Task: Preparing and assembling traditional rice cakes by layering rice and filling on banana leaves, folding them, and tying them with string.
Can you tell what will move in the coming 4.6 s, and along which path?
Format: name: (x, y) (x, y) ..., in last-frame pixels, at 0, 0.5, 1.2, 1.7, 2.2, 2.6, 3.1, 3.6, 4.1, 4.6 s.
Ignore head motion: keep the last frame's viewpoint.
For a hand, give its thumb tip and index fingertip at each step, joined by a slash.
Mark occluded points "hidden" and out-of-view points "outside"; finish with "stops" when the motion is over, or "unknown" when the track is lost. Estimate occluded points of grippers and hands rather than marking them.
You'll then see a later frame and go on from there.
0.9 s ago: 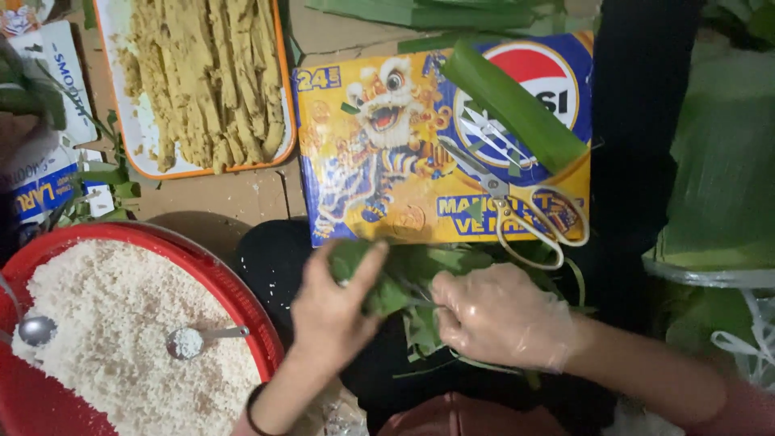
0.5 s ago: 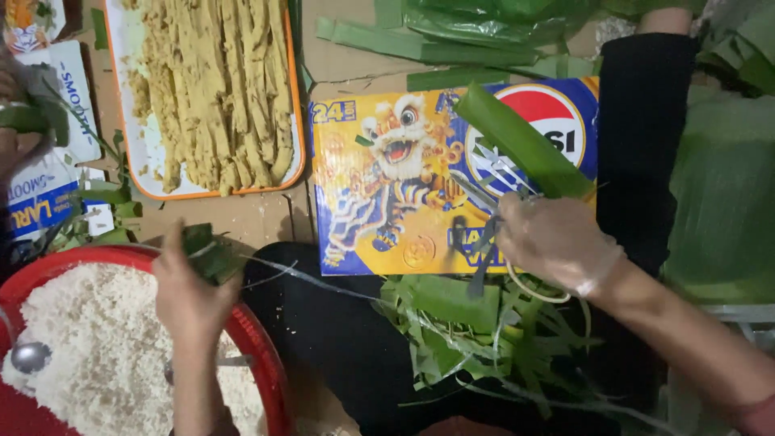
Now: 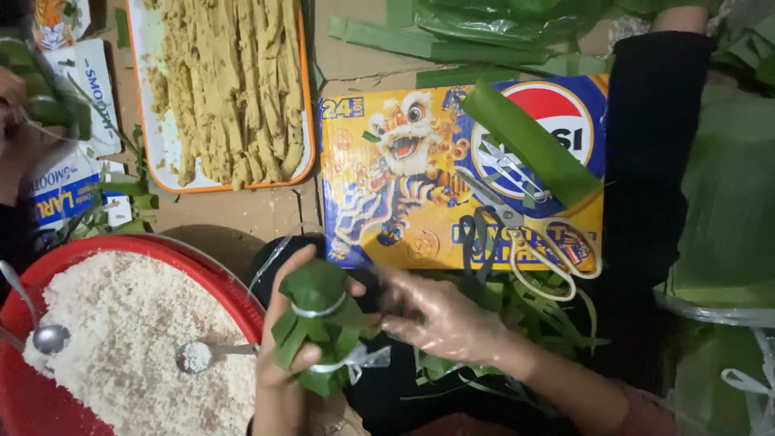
rice cake wrapped in banana leaf and tied with string: (318, 325) (327, 358) (435, 310) hidden hidden hidden hidden hidden hidden hidden
black strap: (477, 245) (477, 245) (477, 245) (477, 245) (474, 241) (435, 214) (418, 219) stops
left hand: (320, 348)/(311, 245) (292, 314)/(335, 325) (413, 328)/(421, 313) (424, 385)/(422, 342) (461, 280)/(456, 272) (320, 230)/(312, 224) (670, 315)/(678, 283) (668, 285)/(635, 247) (648, 269)/(635, 264) (635, 269)/(617, 252)
right hand: (390, 330)/(379, 270) (425, 396)/(406, 314) (571, 339)/(596, 218) (545, 384)/(526, 357) (503, 267)/(487, 253) (566, 231)/(576, 222) (703, 254)/(734, 236) (692, 256)/(715, 241) (703, 255)/(728, 241) (696, 254)/(722, 241)

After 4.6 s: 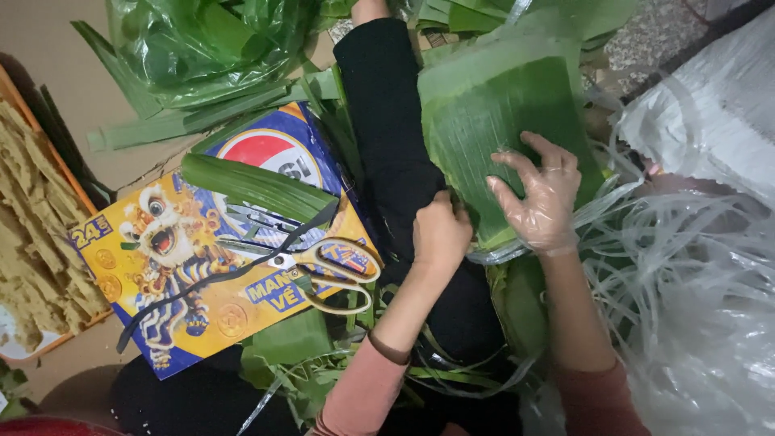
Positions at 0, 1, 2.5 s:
square banana leaf sheet: (509, 143) (515, 140) (601, 108)
left hand: (459, 211)/(447, 200) (473, 200)/(470, 203) (471, 167)/(461, 144)
right hand: (487, 178)/(494, 158) (492, 176)/(498, 156) (655, 123)/(683, 109)

